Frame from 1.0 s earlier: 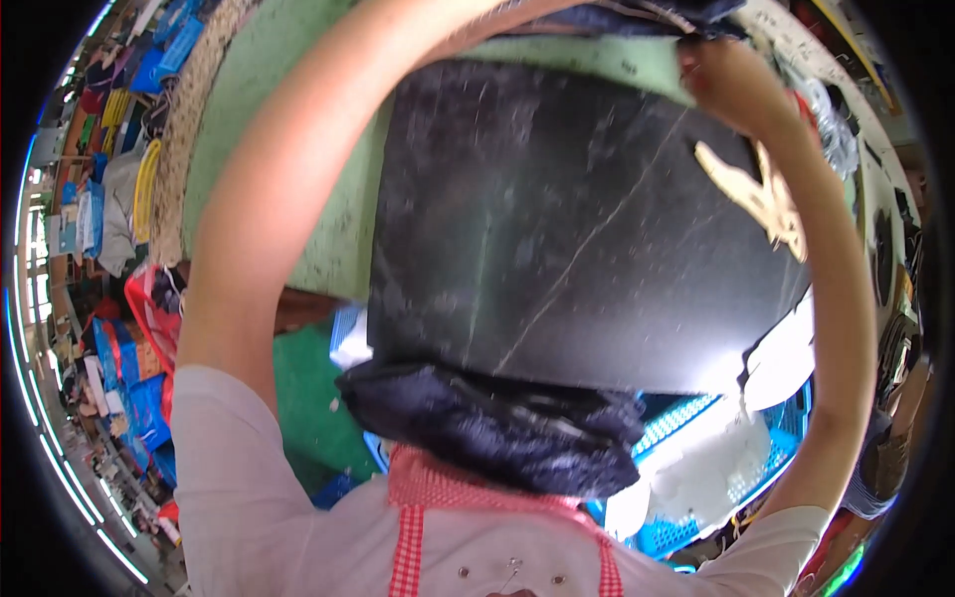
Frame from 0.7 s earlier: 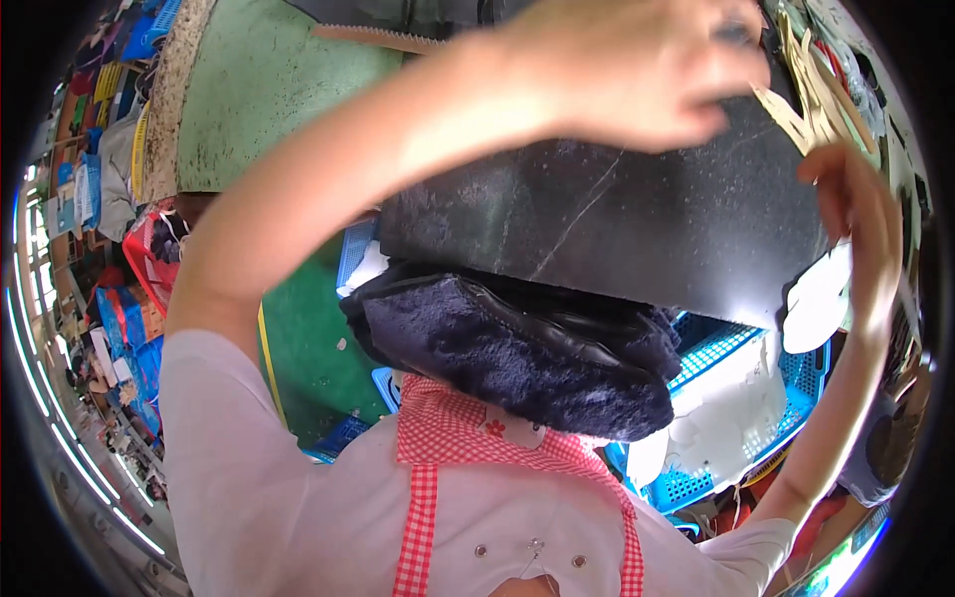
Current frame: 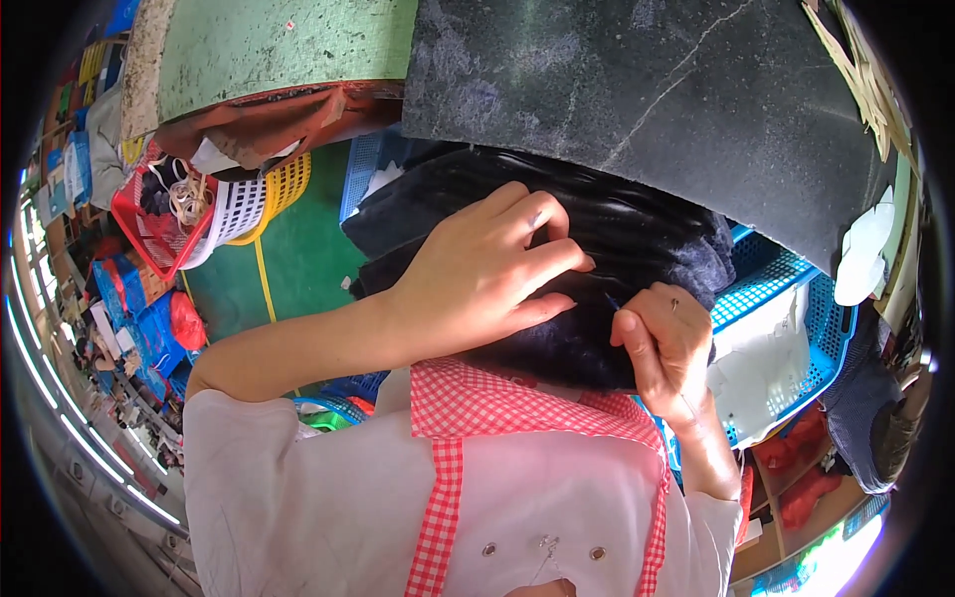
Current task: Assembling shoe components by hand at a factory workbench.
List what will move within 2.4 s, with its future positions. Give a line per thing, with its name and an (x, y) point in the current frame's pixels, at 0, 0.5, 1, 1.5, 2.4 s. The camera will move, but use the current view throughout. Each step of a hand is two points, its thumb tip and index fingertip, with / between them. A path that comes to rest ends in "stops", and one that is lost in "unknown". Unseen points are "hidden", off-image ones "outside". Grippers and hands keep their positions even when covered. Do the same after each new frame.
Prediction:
stack of dark fur-lined shoe pieces: (552, 269) (540, 270) (531, 274) (534, 277) (541, 294)
thin blue-tipped marking pen: (652, 355) (660, 330) (682, 314) (690, 300) hidden
left hand: (555, 303)/(580, 267) (527, 328)/(552, 300) (529, 337)/(548, 320) (535, 334)/(547, 329) (573, 299)/(589, 265)
right hand: (620, 313)/(628, 335) (613, 296)/(625, 316) (636, 254)/(638, 290) (643, 233)/(645, 266) (665, 231)/(654, 268)

